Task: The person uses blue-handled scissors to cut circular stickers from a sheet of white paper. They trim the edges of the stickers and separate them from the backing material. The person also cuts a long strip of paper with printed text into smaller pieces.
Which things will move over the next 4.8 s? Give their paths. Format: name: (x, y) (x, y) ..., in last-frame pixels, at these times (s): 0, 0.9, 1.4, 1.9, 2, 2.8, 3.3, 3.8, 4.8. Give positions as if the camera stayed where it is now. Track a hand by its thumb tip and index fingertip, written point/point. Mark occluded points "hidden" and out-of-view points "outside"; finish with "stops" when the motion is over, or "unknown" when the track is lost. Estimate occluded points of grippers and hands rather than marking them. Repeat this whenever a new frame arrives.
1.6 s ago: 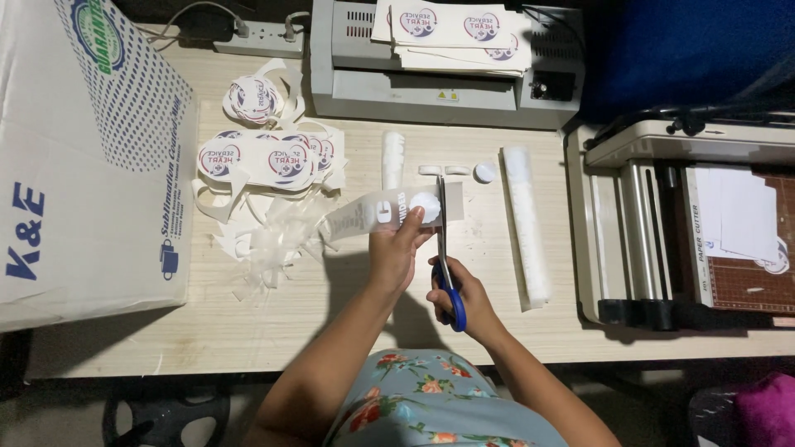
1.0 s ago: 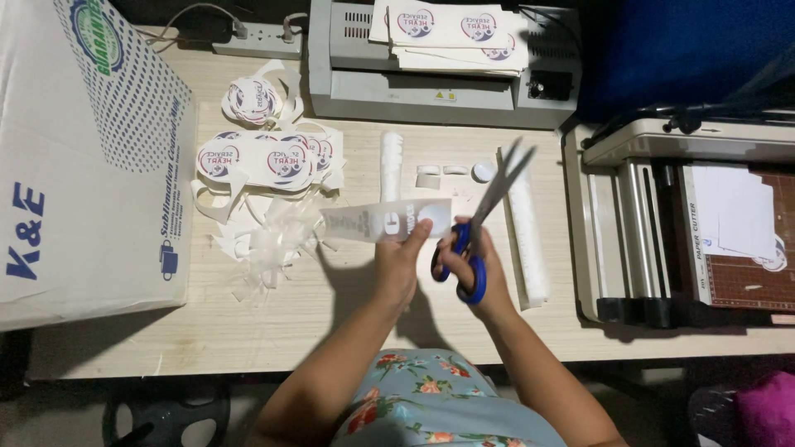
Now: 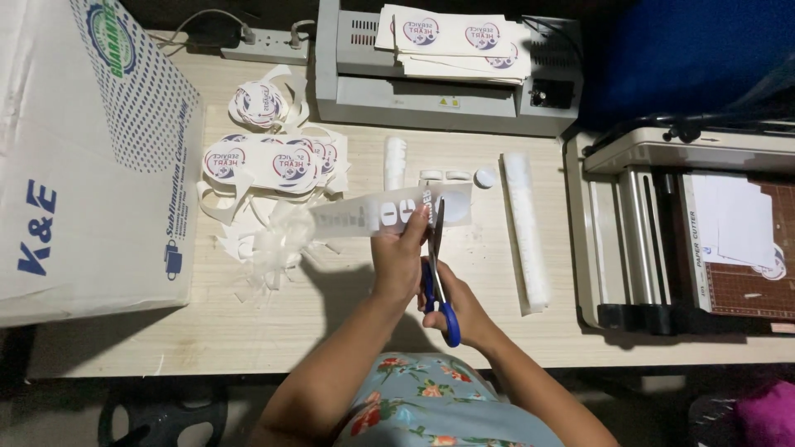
blue-handled scissors: (436, 271) (435, 263) (440, 259) (440, 260) (439, 260) (439, 263) (441, 261) (452, 260) (507, 204)
translucent strip with printed text: (381, 214) (381, 207) (387, 211) (386, 213) (386, 214) (384, 218) (387, 221) (366, 208) (382, 247)
round white sticker on backing: (456, 206) (453, 197) (460, 204) (457, 205) (455, 204) (453, 222) (459, 223) (418, 209) (463, 218)
left hand: (422, 211)/(427, 208) (421, 203)/(430, 203) (431, 209)/(437, 217) (430, 212)/(433, 217) (429, 212)/(431, 216) (434, 216)/(431, 220) (434, 220)/(434, 227) (402, 203)/(403, 196) (444, 242)/(454, 251)
right hand: (426, 327)/(419, 258) (418, 304)/(417, 264) (420, 297)/(421, 259) (422, 294)/(422, 259) (421, 296)/(422, 260) (428, 305)/(421, 262) (429, 300)/(423, 259) (447, 309)/(428, 258) (481, 217)/(495, 193)

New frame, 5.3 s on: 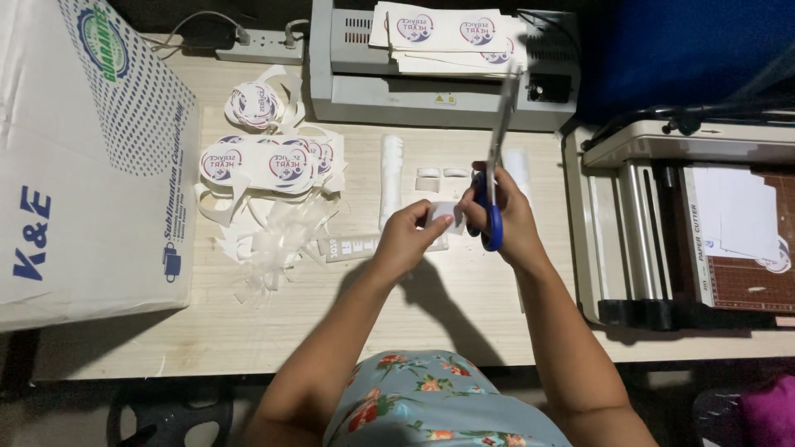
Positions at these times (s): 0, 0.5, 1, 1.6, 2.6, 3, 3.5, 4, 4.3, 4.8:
blue-handled scissors: (492, 171) (441, 253) (445, 250) (448, 249) (458, 247) (457, 250) (460, 251) (466, 252) (463, 255) (469, 259)
round white sticker on backing: (445, 217) (419, 186) (427, 195) (430, 190) (437, 197) (441, 201) (445, 205) (442, 208) (442, 212) (441, 216)
left hand: (450, 220)/(447, 218) (422, 187)/(430, 184) (436, 198)/(437, 204) (440, 193)/(452, 191) (446, 202)/(453, 196) (452, 205)/(455, 203) (454, 211)/(459, 204) (452, 216)/(451, 217) (455, 220)/(447, 228) (453, 227)/(448, 232)
right hand: (459, 206)/(468, 169) (441, 316)/(420, 242) (445, 308)/(423, 242) (445, 304)/(427, 240) (455, 307)/(435, 242) (460, 309)/(432, 242) (462, 313)/(435, 243) (461, 311)/(441, 246) (470, 319)/(436, 249) (466, 317)/(447, 254)

